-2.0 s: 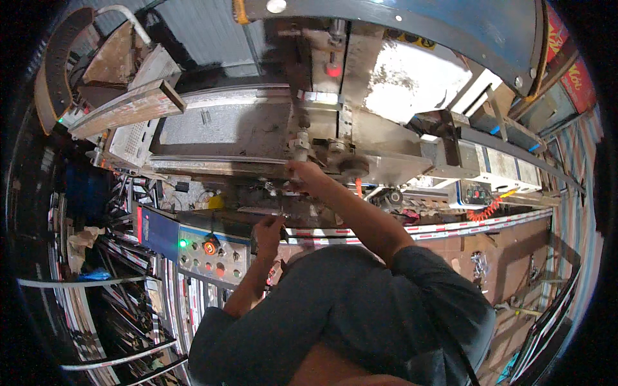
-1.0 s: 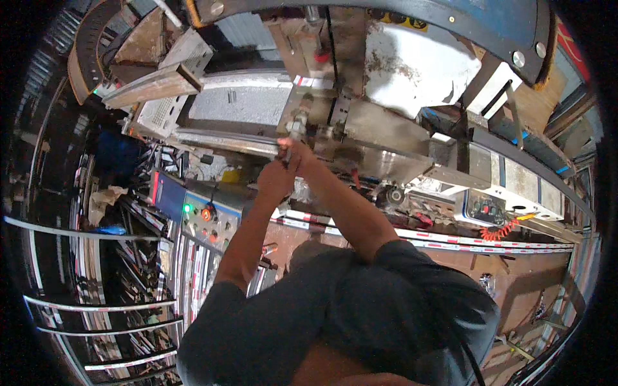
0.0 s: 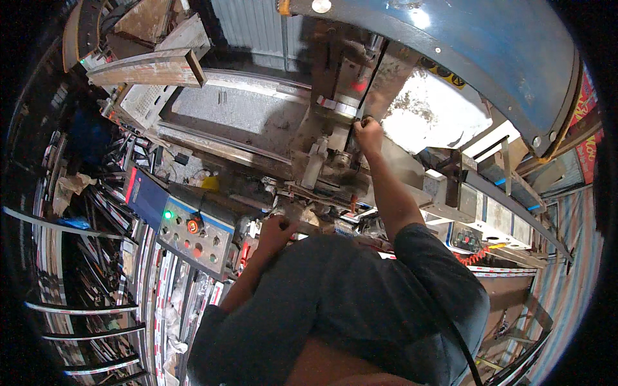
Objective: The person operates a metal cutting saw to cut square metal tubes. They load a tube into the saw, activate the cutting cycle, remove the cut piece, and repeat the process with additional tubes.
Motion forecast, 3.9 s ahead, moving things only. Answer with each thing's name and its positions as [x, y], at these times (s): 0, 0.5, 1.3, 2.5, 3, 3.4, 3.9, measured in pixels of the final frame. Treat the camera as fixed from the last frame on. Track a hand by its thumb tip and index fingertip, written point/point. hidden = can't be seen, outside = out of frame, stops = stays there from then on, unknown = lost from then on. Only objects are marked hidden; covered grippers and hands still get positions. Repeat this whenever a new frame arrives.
short white metal tube piece: [338, 107] [347, 111] [325, 108] stops
left hand: [298, 224]/[290, 225] [294, 232]/[287, 234] [288, 239]/[283, 236] [174, 241]/[172, 237] [172, 233]/[170, 232] stops
right hand: [356, 122]/[363, 125] [361, 122]/[365, 126] [349, 193]/[354, 195] [300, 279]/[306, 275] [243, 265]/[253, 263] [265, 264]/[274, 266] [257, 264]/[267, 264]

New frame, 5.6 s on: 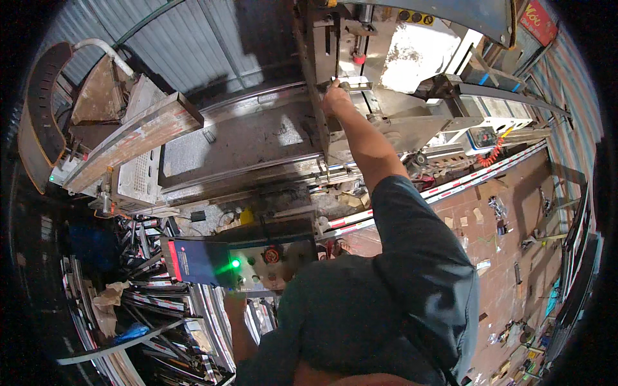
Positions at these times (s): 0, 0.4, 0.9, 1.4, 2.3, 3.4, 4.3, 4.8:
small metal wrench: [238, 285] [242, 287] [240, 286] [245, 295] [253, 298] hidden [266, 294] [269, 294]
left hand: [243, 295]/[237, 294] [253, 297]/[247, 297] [249, 291]/[244, 294] [253, 299]/[248, 303] [262, 302]/[261, 307] [280, 305]/[278, 306] stops
right hand: [322, 103]/[342, 79] [314, 105]/[340, 77] [316, 111]/[338, 82] [335, 97]/[335, 91] [353, 95]/[358, 89] [344, 118]/[355, 102] [355, 124]/[353, 134] [353, 129]/[357, 131]

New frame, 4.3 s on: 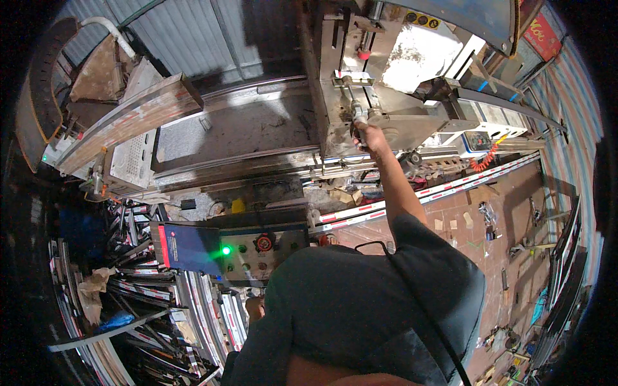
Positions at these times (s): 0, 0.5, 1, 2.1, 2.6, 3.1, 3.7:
left hand: [263, 298]/[261, 301] [264, 296]/[262, 299] [258, 291]/[255, 295] [264, 287]/[252, 266] [261, 286]/[244, 268] [265, 289]/[248, 271] [261, 289]/[250, 271]
right hand: [357, 121]/[354, 131] [354, 127]/[357, 129] [358, 131]/[362, 128] [299, 241]/[308, 228] [307, 255]/[314, 233] [307, 256]/[317, 233] [313, 248]/[317, 232]

